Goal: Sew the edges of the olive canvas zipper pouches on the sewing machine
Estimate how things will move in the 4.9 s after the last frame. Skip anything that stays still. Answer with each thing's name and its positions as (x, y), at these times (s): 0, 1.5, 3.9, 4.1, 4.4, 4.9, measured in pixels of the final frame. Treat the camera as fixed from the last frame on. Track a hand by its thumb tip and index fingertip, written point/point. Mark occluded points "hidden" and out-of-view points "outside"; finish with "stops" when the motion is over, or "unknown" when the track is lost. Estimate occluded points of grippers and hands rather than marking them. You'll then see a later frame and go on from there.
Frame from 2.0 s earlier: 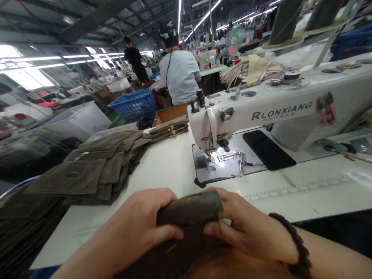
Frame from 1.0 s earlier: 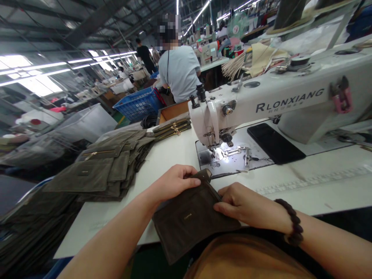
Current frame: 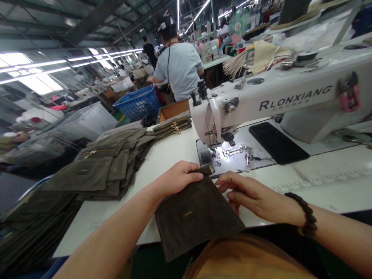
olive canvas zipper pouch: (194, 212) (199, 171) (199, 170) (199, 168) (199, 166) (191, 161)
metal swing-away seam guide: (249, 157) (249, 157) (249, 157) (249, 157) (249, 162) (242, 165)
left hand: (206, 177)/(205, 183) (210, 148)/(211, 141) (207, 146)/(210, 146) (207, 144)/(210, 144) (207, 150)/(208, 148) (217, 171)/(218, 167)
right hand: (229, 195)/(218, 188) (222, 167)/(217, 165) (222, 168)/(215, 164) (221, 166)/(214, 163) (241, 164)/(231, 156) (241, 167)/(240, 162)

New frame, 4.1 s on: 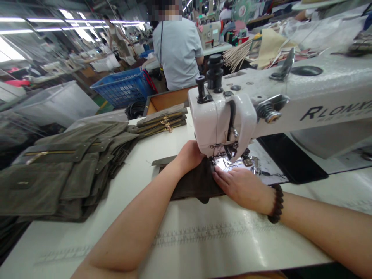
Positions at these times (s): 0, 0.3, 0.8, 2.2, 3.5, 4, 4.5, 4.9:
olive canvas zipper pouch: (194, 180) (194, 178) (185, 173) (186, 175) (185, 172) (182, 162) (181, 154) (181, 153)
metal swing-away seam guide: (256, 164) (255, 176) (246, 179) (230, 163) stops
left hand: (205, 149)/(209, 149) (205, 159)/(207, 155) (218, 191)/(219, 182) (217, 194)/(220, 190) (213, 195)/(218, 191) (210, 182)/(214, 179) (208, 170)/(211, 167) (208, 168)/(209, 166)
right hand: (221, 181)/(212, 174) (249, 182)/(237, 169) (247, 184)/(247, 179) (226, 194)/(227, 194) (229, 196)/(227, 193) (226, 186)/(219, 179) stops

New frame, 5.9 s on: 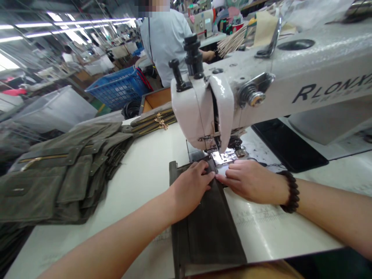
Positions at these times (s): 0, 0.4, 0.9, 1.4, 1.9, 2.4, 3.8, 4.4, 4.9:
olive canvas zipper pouch: (206, 213) (206, 211) (203, 208) (205, 215) (203, 212) (204, 213) (194, 176) (189, 156) (184, 144)
left hand: (210, 186)/(213, 177) (216, 196)/(216, 183) (224, 255)/(232, 246) (233, 273)/(241, 261) (235, 272)/(240, 259) outside/(239, 263) (216, 221)/(221, 210) (208, 184)/(212, 179) (204, 164)/(206, 163)
right hand: (224, 183)/(219, 180) (226, 183)/(219, 178) (262, 268)/(247, 252) outside/(250, 276) outside/(252, 278) outside (241, 225)/(233, 222) (223, 188)/(221, 188) (214, 184)/(213, 170)

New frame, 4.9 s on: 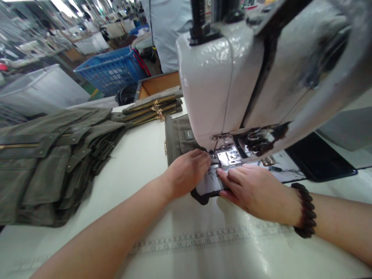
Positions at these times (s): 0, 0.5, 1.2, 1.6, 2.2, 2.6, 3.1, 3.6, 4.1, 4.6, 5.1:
olive canvas zipper pouch: (186, 139) (182, 136) (175, 160) (189, 193) (186, 187) (184, 185) (186, 183) (181, 167) (178, 158) (179, 161) (178, 157)
left hand: (208, 165)/(210, 163) (206, 159)/(208, 158) (213, 192)/(209, 183) (230, 204)/(226, 180) (230, 197)/(229, 180) (228, 209)/(227, 191) (225, 211)/(228, 196) (214, 182)/(220, 174) (208, 162)/(212, 163) (208, 177)/(213, 174) (210, 172)/(212, 175)
right hand: (220, 189)/(218, 172) (221, 190)/(217, 172) (229, 191)/(225, 179) (235, 194)/(229, 191) (239, 189)/(232, 190) (246, 198)/(237, 192) (246, 210)/(248, 207) (239, 176)/(235, 179) (235, 164)/(235, 159) (237, 173)/(230, 174) (240, 170)/(226, 168)

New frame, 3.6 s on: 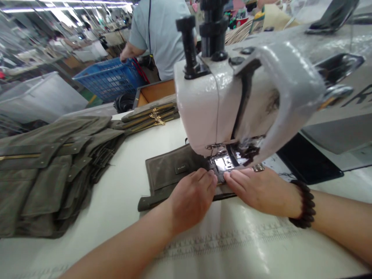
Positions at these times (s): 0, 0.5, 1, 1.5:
olive canvas zipper pouch: (180, 174) (177, 165) (178, 167) (176, 163)
left hand: (212, 187)/(217, 179) (206, 168)/(209, 169) (206, 182)/(211, 179) (208, 178)/(210, 180)
right hand: (235, 181)/(231, 184) (232, 169)/(231, 164) (233, 178)/(227, 178) (236, 175)/(223, 173)

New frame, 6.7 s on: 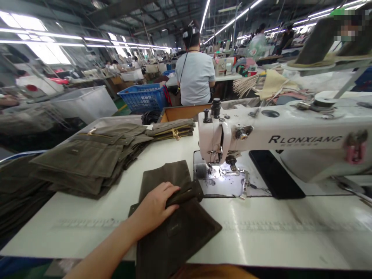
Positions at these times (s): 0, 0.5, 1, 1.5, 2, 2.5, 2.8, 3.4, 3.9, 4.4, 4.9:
olive canvas zipper pouch: (171, 213) (144, 268) (173, 254) (173, 256) (174, 250) (172, 241) (173, 236) (183, 219) (187, 190) (192, 190) (193, 187)
left hand: (175, 203)/(181, 191) (156, 237)/(175, 217) (188, 212)/(189, 208) (192, 211)/(193, 205) (192, 206)/(190, 203) (193, 195)/(190, 197) (194, 192)/(191, 196) (202, 183)/(200, 189) (202, 166)/(201, 165) (207, 164)/(211, 158) (205, 163)/(211, 160)

